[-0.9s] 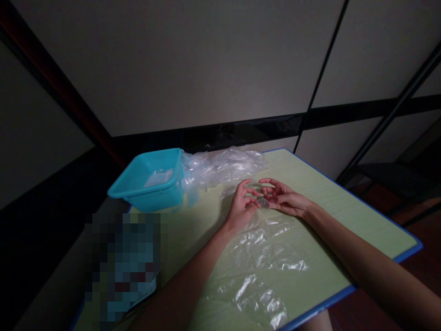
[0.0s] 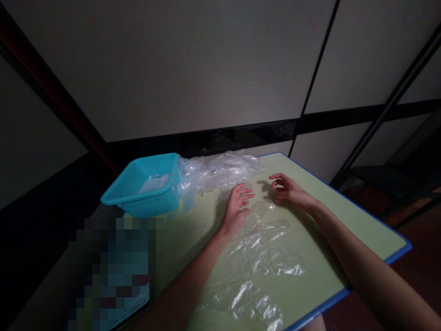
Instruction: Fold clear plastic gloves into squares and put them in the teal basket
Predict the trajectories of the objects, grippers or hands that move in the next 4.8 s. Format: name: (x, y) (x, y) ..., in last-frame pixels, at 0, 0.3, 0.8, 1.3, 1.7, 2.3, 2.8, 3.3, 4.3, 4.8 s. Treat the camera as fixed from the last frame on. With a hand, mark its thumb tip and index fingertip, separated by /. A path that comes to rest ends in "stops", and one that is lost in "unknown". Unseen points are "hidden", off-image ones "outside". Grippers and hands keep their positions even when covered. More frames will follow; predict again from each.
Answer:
clear plastic glove: (247, 258) (247, 258) (248, 258) (248, 258) (247, 259) (248, 258) (247, 260) (249, 250) stops
left hand: (250, 212)/(246, 187) (247, 201)/(243, 186) (245, 194)/(242, 187) (245, 192)/(242, 186) (245, 192)/(242, 187) (242, 191)/(240, 185) (246, 193)/(244, 186) (231, 241)/(233, 220) (238, 247)/(231, 217) (238, 246)/(232, 218)
right hand: (276, 198)/(272, 179) (268, 195)/(268, 189) (266, 197)/(268, 198) (260, 202)/(261, 200) (261, 197)/(263, 196) (262, 195)/(265, 195) (261, 195)/(265, 195) (257, 200)/(253, 198) (247, 248)/(234, 213) (248, 248)/(234, 213)

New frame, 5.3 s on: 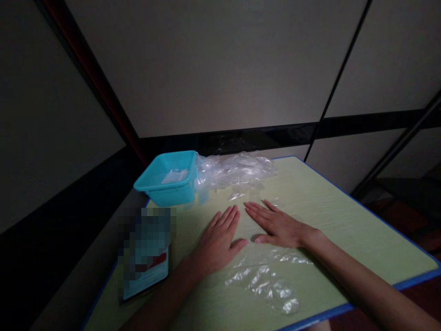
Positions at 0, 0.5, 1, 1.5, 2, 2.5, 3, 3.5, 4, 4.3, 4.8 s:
clear plastic glove: (254, 246) (254, 246) (254, 247) (251, 245) (251, 243) (253, 245) (253, 244) (254, 243) (252, 247) (247, 246) (241, 240)
right hand: (255, 244)/(245, 210) (256, 244)/(245, 209) (256, 244)/(245, 209) (256, 245)/(245, 209) (261, 233)/(253, 196) (260, 239)/(250, 206) (257, 236)/(249, 205) (265, 215)/(258, 195) (281, 281)/(272, 275) (291, 317)/(286, 322) (281, 250)/(264, 223)

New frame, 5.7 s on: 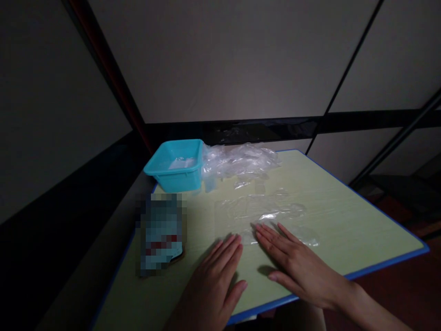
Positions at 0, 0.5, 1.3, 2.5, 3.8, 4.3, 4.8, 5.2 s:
clear plastic glove: (255, 219) (254, 220) (255, 219) (252, 222) (253, 243) (251, 244) (240, 242) (241, 242)
left hand: (238, 281)/(247, 246) (279, 284)/(267, 237) (282, 281)/(260, 232) (232, 268)/(233, 231) (256, 313)/(273, 291) (262, 322)/(267, 285) (256, 309)/(267, 280) (248, 297)/(263, 279)
right hand: (267, 277)/(254, 237) (275, 241)/(265, 215) (272, 246)/(261, 219) (289, 227)/(279, 202) (263, 204)/(251, 196) (243, 206)/(229, 193) (238, 193)/(225, 188) (241, 198)/(233, 200)

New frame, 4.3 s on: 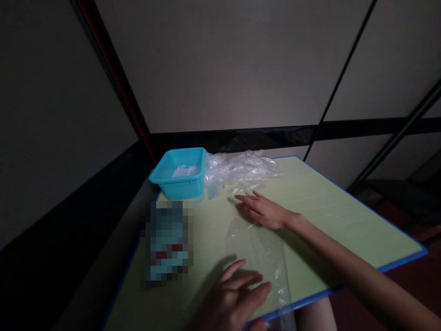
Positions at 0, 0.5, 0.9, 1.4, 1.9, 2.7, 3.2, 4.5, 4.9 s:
clear plastic glove: (256, 250) (246, 248) (247, 248) (248, 249) (251, 250) (253, 257) (254, 256) stops
left hand: (271, 330)/(275, 292) (265, 317)/(274, 286) (256, 305)/(271, 286) (252, 306)/(275, 282) (238, 299)/(250, 272) (218, 220)/(233, 226) (239, 212)/(257, 229) (237, 213)/(259, 231) (219, 203)/(247, 218)
right hand: (247, 212)/(233, 199) (242, 200)/(229, 195) (245, 205)/(237, 207) (244, 205)/(236, 207) (253, 202)/(242, 205) (267, 202)/(257, 203) (260, 206)/(255, 217) (258, 212)/(255, 221) (264, 205)/(258, 215)

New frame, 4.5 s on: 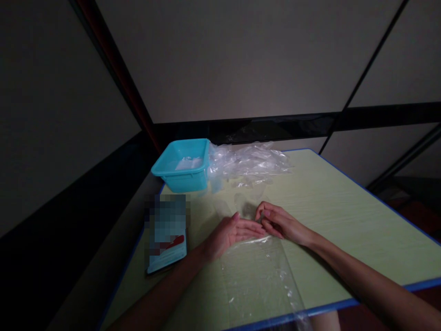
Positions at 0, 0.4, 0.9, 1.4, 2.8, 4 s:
clear plastic glove: (255, 255) (254, 256) (255, 254) (256, 255) (257, 254) (264, 256)
left hand: (239, 211)/(262, 231) (218, 200)/(248, 218) (224, 208)/(251, 232) (224, 205)/(251, 229) (226, 207)/(252, 227) (221, 202)/(248, 222)
right hand: (262, 210)/(258, 220) (269, 204)/(262, 214) (259, 214)/(253, 225) (263, 214)/(256, 224) (263, 215)/(258, 224) (269, 207)/(265, 219)

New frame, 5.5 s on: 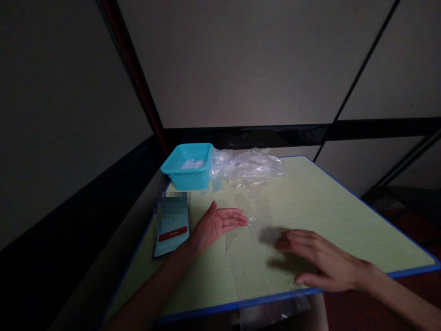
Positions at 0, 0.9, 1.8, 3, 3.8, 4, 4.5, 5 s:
clear plastic glove: (255, 243) (253, 237) (255, 229) (249, 216) stops
left hand: (218, 198)/(243, 213) (228, 206)/(250, 224) (246, 240)/(253, 242) (234, 205)/(242, 205) (234, 210)/(213, 186) (230, 211)/(214, 183) (252, 244)/(254, 211) (261, 265)/(264, 228)
right hand: (295, 283)/(274, 254) (296, 266)/(275, 260) (283, 254)/(267, 236) (266, 206)/(254, 197) (264, 210)/(259, 194) (266, 209)/(262, 195) (271, 220)/(269, 203) (275, 225)/(269, 207)

